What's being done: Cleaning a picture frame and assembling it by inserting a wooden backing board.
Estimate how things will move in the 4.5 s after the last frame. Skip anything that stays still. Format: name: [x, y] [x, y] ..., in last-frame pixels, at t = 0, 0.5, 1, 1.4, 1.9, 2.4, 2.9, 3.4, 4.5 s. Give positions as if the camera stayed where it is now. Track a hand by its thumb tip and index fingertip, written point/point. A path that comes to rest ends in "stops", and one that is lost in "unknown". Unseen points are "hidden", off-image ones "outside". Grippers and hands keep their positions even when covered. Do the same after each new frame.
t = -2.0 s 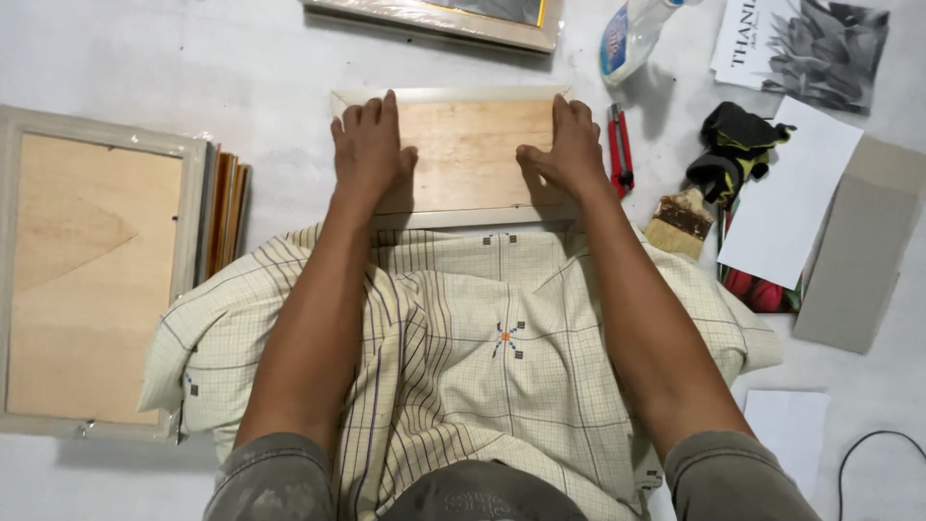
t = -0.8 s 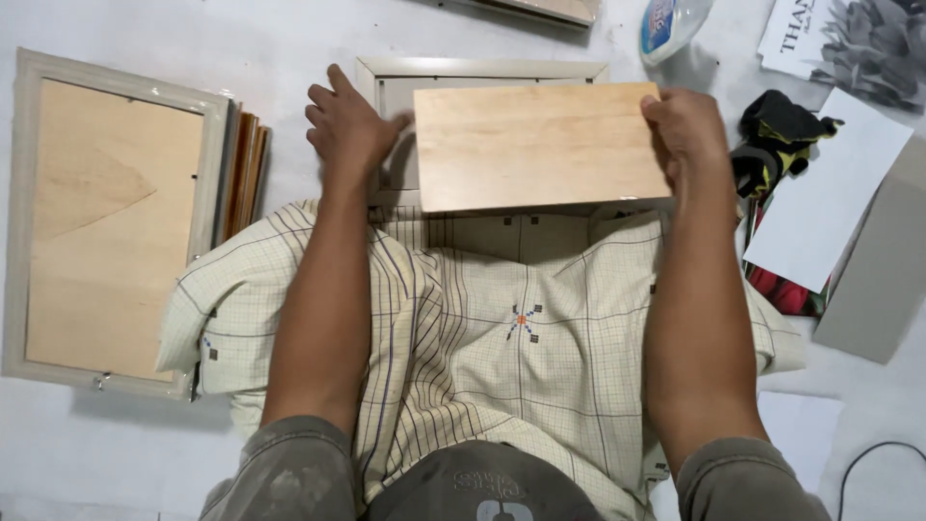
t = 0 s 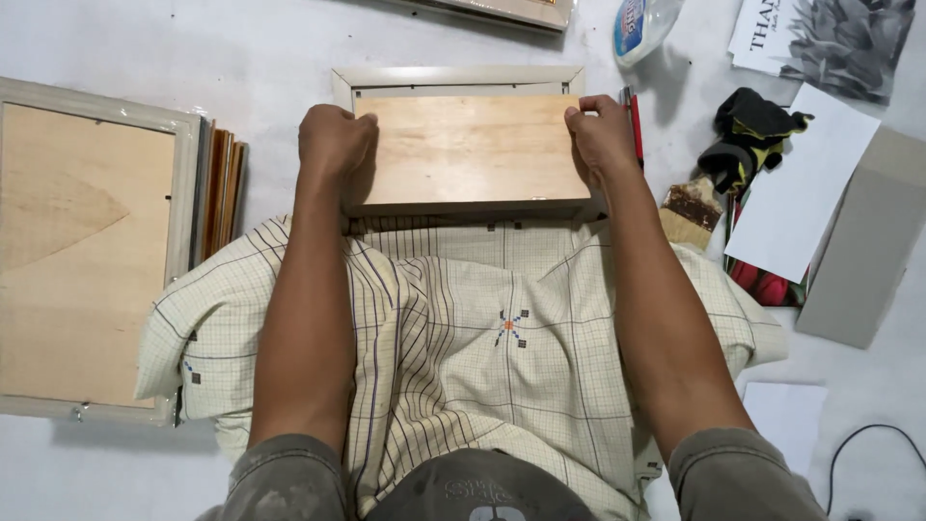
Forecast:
wooden backing board: [472, 149] [471, 147] [491, 60] [464, 53] [477, 127] [467, 139] stops
left hand: [369, 124]/[363, 144] [359, 136]/[363, 142] [161, 35]/outside [399, 96]/[382, 40] [347, 130]/[347, 121] [364, 149]/[357, 144] [376, 149]/[361, 143] [390, 180]/[355, 122] [397, 203]/[353, 115]
right hand: [572, 114]/[574, 109] [561, 122]/[580, 104] [616, 67]/[623, 70] [534, 120]/[536, 107] [592, 111]/[594, 94] [569, 148]/[577, 137] [564, 148]/[561, 135] [538, 167]/[568, 136] [551, 193]/[566, 130]

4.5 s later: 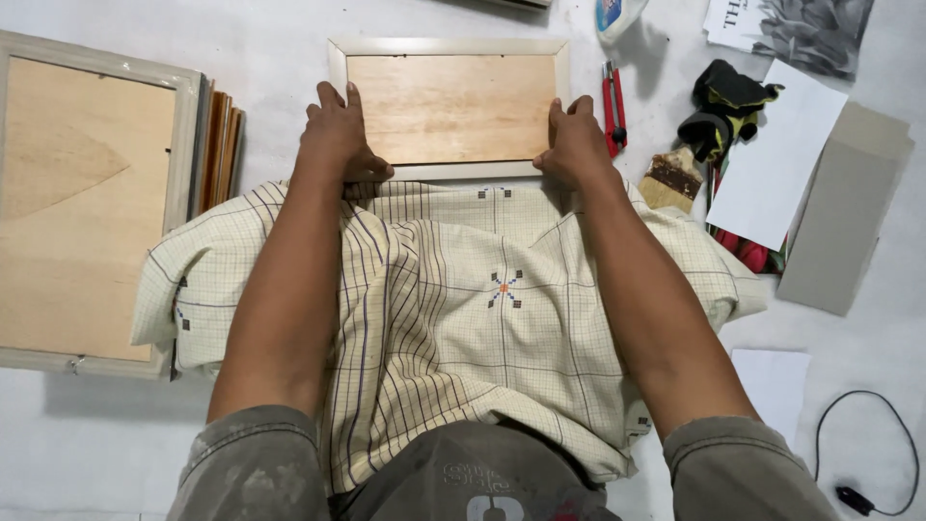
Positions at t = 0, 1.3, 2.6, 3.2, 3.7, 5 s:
wooden backing board: [451, 110] [456, 105] [454, 104] [453, 106] [466, 92] [465, 63]
left hand: [389, 174]/[345, 85] [390, 166]/[371, 88] [405, 105]/[354, 63] [412, 112]/[370, 80] [396, 86]/[342, 47] [374, 67]/[381, 56]
right hand: [542, 165]/[557, 102] [538, 158]/[563, 100] [544, 101]/[558, 123] [548, 104]/[556, 122] [559, 72]/[559, 79] [540, 25]/outside

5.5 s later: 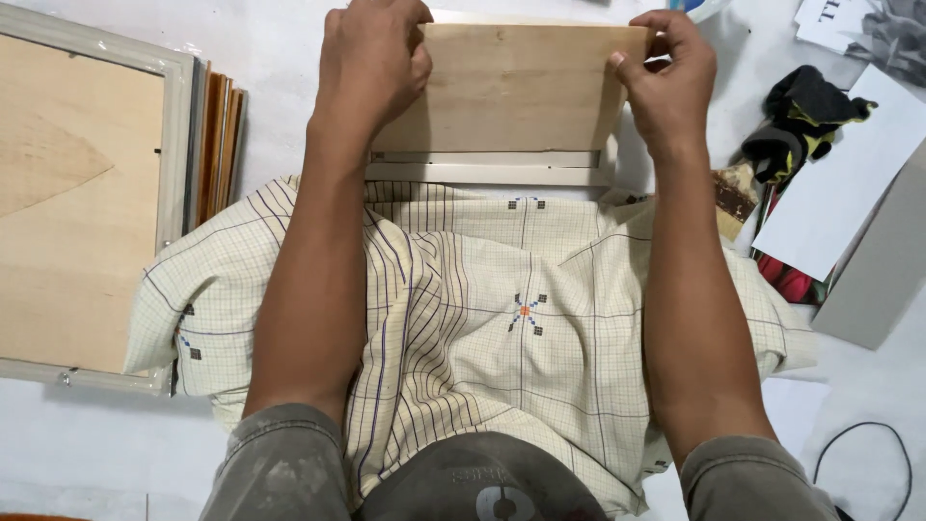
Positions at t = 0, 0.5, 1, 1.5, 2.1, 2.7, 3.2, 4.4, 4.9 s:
wooden backing board: [506, 87] [498, 98] [492, 106] stops
left hand: [413, 43]/[421, 21] [418, 53]/[422, 14] [412, 75]/[408, 44] [413, 85]/[412, 43] [424, 120]/[415, 29] [432, 135]/[401, 23] [405, 137]/[377, 17] [362, 93]/[352, 88] [364, 107]/[367, 104]
right hand: [619, 63]/[633, 29] [604, 87]/[620, 33] [594, 94]/[608, 43] [577, 106]/[613, 45] [559, 136]/[607, 46] [559, 145]/[605, 50] [551, 155]/[603, 46] [621, 103]/[630, 78] [587, 117]/[614, 103]

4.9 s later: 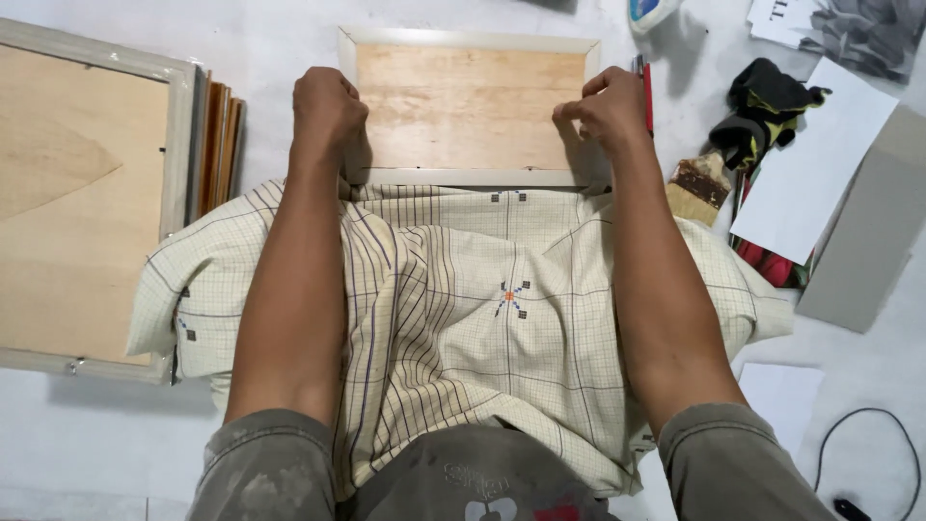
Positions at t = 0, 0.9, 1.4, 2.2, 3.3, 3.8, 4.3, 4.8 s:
wooden backing board: [469, 109] [483, 106] [531, 77] [487, 112] [475, 103] stops
left hand: [354, 114]/[357, 110] [366, 100]/[341, 112] [359, 112]/[339, 108] [358, 105]/[338, 112] [370, 118]/[338, 92] [369, 117]/[339, 71] [387, 123]/[368, 55] [375, 118]/[369, 44]
right hand: [560, 114]/[584, 100] [592, 82]/[587, 73] [654, 62]/[648, 59] [592, 80]/[603, 74] [557, 119]/[586, 76] [558, 125]/[590, 79] [566, 128]/[593, 61] [559, 135]/[584, 57]

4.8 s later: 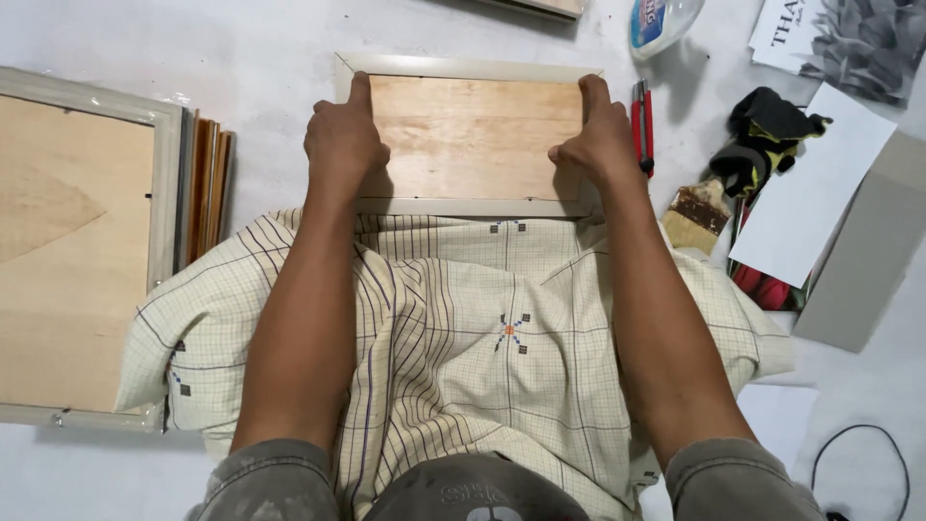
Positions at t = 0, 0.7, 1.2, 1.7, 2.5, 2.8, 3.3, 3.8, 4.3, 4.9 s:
wooden backing board: [473, 137] [465, 139] [469, 141] [464, 150] [457, 149] [457, 148] [468, 147] [470, 134] [466, 139] [466, 141]
cream picture frame: [473, 137] [464, 139] [469, 141] [464, 150] [457, 149] [457, 148] [468, 147] [470, 134] [466, 139] [466, 141]
left hand: [368, 149]/[360, 73] [412, 151]/[404, 65] [498, 81]/[511, 75] [513, 81]/[517, 67] [506, 76]/[517, 75] [521, 75]/[516, 60] [390, 111]/[374, 97] [367, 124]/[332, 130] [378, 126]/[330, 135] [378, 126]/[335, 138]
right hand: [558, 161]/[582, 82] [552, 158]/[577, 81] [537, 168]/[566, 84] [536, 170]/[565, 87] [534, 172]/[563, 88] [531, 168]/[560, 90] [529, 169]/[560, 88] [562, 147]/[594, 126] [561, 145]/[592, 130] [566, 129]/[595, 124]

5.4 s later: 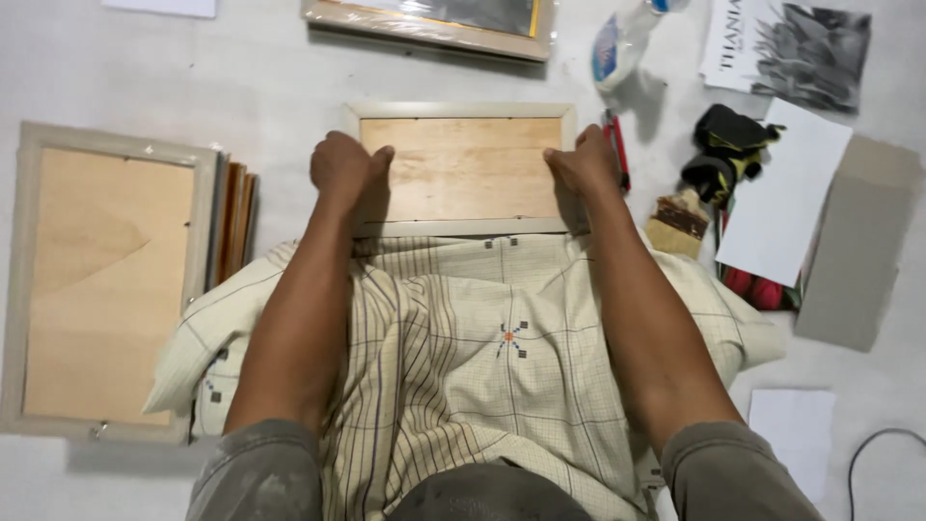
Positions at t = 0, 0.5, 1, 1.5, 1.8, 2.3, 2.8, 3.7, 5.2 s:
wooden backing board: [460, 169] [460, 164] [449, 138] [437, 141] [485, 154] [667, 196] [560, 155] [565, 188] [810, 87]
cream picture frame: [460, 169] [460, 164] [447, 137] [436, 142] [484, 156] [663, 198] [553, 156] [559, 189] [807, 89]
long white paper sheet: [784, 191] [784, 191] [784, 191] [784, 191] [784, 191] [784, 191] [784, 191] [784, 191] [802, 262]
left hand: [394, 154]/[346, 156] [388, 149]/[352, 163] [369, 108]/[339, 107] [332, 102]/[315, 121] [374, 150]/[360, 100] [563, 228]/[564, 209] [476, 255]/[470, 232] [497, 272]/[476, 257] [757, 121]/[744, 113]
right hand: [547, 154]/[578, 148] [566, 168]/[569, 174] [551, 152]/[558, 161] [548, 169]/[563, 147] [595, 187]/[613, 171] [794, 218]/[798, 195] [674, 199]/[710, 162] [710, 112]/[737, 112] [780, 210]/[780, 212]

